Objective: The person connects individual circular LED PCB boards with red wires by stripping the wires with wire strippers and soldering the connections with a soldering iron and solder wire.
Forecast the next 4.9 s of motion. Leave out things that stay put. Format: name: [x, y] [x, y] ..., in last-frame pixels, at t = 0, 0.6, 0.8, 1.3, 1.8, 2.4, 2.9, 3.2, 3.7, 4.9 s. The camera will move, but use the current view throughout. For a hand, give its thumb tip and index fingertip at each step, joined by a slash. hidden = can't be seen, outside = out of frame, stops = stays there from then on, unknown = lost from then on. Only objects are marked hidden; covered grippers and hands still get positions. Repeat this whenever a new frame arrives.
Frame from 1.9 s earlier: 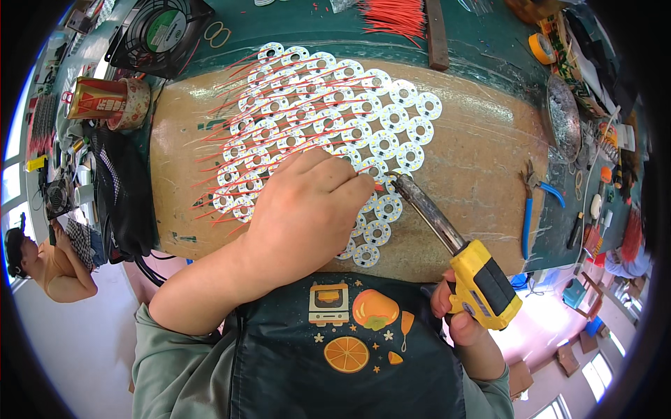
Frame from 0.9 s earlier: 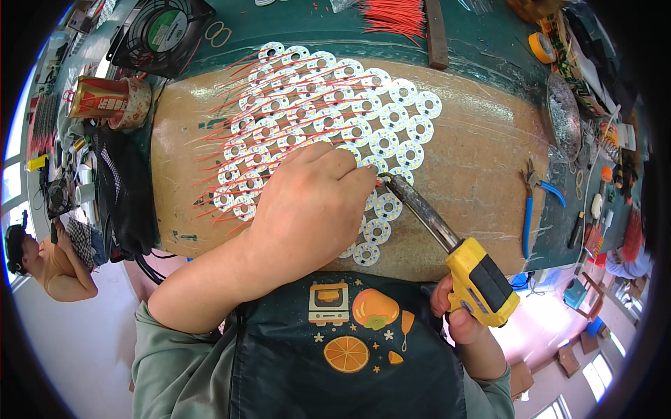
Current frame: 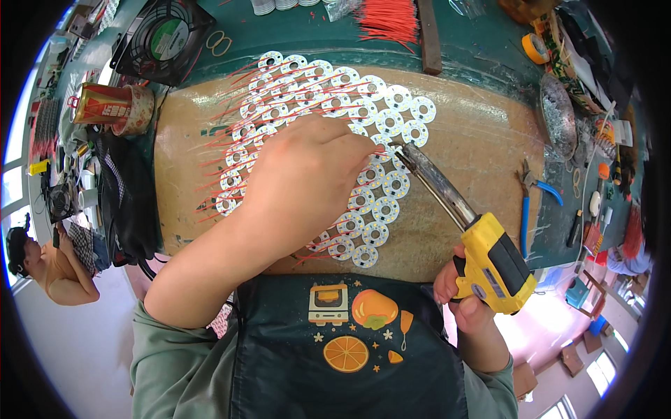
yellow soldering gun: [491, 253] [481, 243] [478, 242] [477, 241] [488, 253] [479, 255] [479, 255] [479, 255] [492, 251] [483, 236]
small bunch of red wires: [379, 151] [380, 146] [381, 145] [382, 144] [379, 152] [380, 164] [382, 162] [382, 162] [381, 166] [386, 135]
left hand: [361, 160]/[364, 152] [355, 159]/[369, 150] [354, 159]/[369, 150] [363, 156]/[371, 149] [357, 158]/[368, 149] [361, 165]/[368, 158] [361, 167]/[371, 158] [363, 166]/[372, 158] [359, 169]/[370, 162] [367, 145]/[377, 138]
right hand: [464, 310]/[453, 237] [453, 297]/[444, 245] [451, 294]/[443, 247] [447, 291]/[442, 246] [454, 312]/[452, 248] [447, 301]/[445, 276] [450, 304]/[443, 263] [450, 303]/[443, 265] [469, 306]/[455, 238] [456, 283]/[448, 248]

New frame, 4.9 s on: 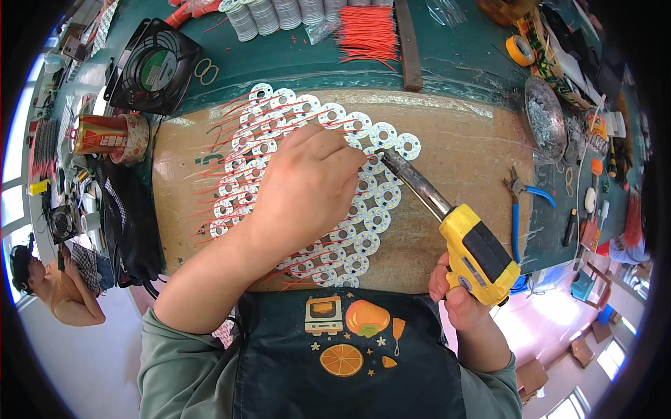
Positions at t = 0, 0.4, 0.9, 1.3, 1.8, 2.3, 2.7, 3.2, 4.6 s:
yellow soldering gun: [472, 246] [470, 246] [476, 247] [477, 258] [471, 258] [485, 256] stops
left hand: [352, 167]/[361, 160] [352, 166]/[361, 160] [353, 166]/[362, 159] [356, 180]/[367, 172] [356, 181]/[367, 172] [357, 180]/[365, 172] [362, 109]/[359, 101] [362, 41]/[358, 38] [297, 53]/[297, 50]
right hand: [446, 294]/[438, 260] [444, 294]/[438, 256] [451, 298]/[439, 249] [453, 308]/[441, 257] [447, 305]/[439, 270] [461, 309]/[446, 246] [466, 305]/[449, 240] stops

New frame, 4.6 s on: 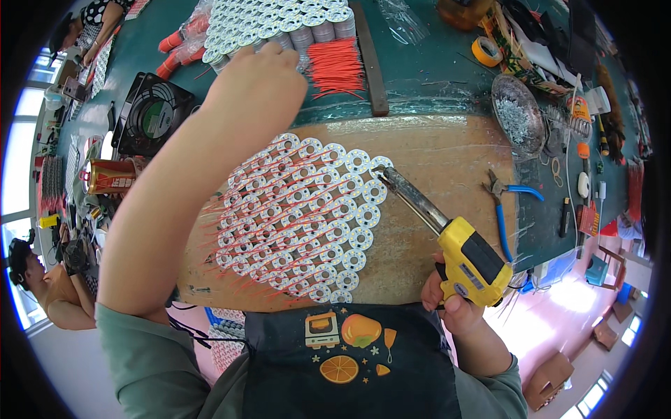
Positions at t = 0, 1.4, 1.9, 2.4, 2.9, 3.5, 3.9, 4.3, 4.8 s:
yellow soldering gun: [468, 255] [454, 232] [464, 230] [461, 244] [458, 242] [478, 243] [469, 244] [466, 241] [470, 245]
small bunch of red wires: hidden [357, 164] [357, 164] [363, 173] [362, 173] [366, 172] [378, 170] stops
left hand: [276, 95]/[276, 92] [337, 171]/[346, 162] [339, 171]/[345, 162] [338, 183]/[352, 169] [339, 185]/[353, 168] [347, 177]/[355, 168] [359, 176]/[368, 166] stops
right hand: [451, 307]/[433, 249] [428, 279]/[424, 249] [443, 280]/[430, 232] [437, 293]/[432, 246] [433, 290]/[429, 254] [460, 297]/[443, 238] [446, 291]/[441, 243] [441, 285]/[437, 255] [446, 293]/[441, 243]

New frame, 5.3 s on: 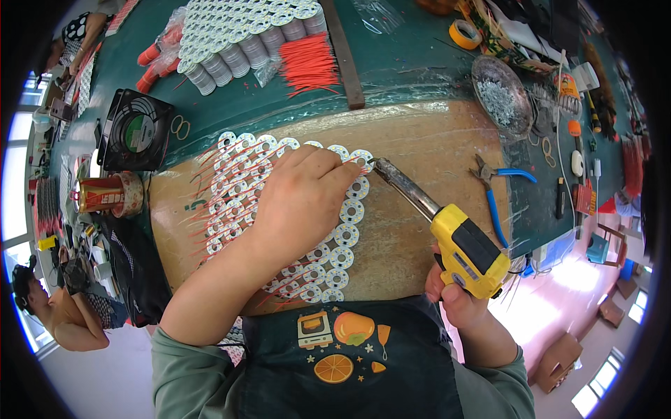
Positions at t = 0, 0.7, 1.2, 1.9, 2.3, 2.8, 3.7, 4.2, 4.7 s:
yellow soldering gun: [462, 243] [458, 243] [466, 247] [456, 255] [456, 253] [464, 262] [461, 263] stops
small bunch of red wires: [363, 171] [365, 170] [359, 175] [355, 186] [355, 185] [357, 193] stops
left hand: [346, 181]/[354, 169] [349, 180]/[356, 170] [346, 180]/[354, 169] [335, 195]/[345, 185] [336, 194]/[344, 184] [339, 205]/[347, 195] stops
right hand: [441, 297]/[435, 241] [436, 292]/[433, 257] [445, 301]/[435, 243] [432, 303]/[427, 266] [434, 300]/[426, 263] [448, 312]/[433, 261] [439, 308]/[432, 281] [433, 307]/[432, 291] [434, 305]/[434, 294]

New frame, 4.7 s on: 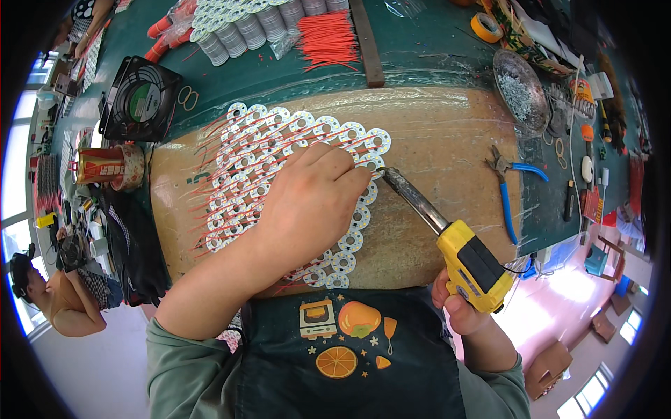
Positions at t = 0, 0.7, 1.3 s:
yellow soldering gun: [469, 258] [464, 273] [465, 269]
small bunch of red wires: [373, 173] [358, 190] [361, 190]
left hand: [350, 189]/[364, 177] [336, 202]/[351, 192] [338, 203]/[354, 192]
right hand: [441, 297]/[441, 286] [434, 315]/[439, 300] [437, 310]/[435, 282]

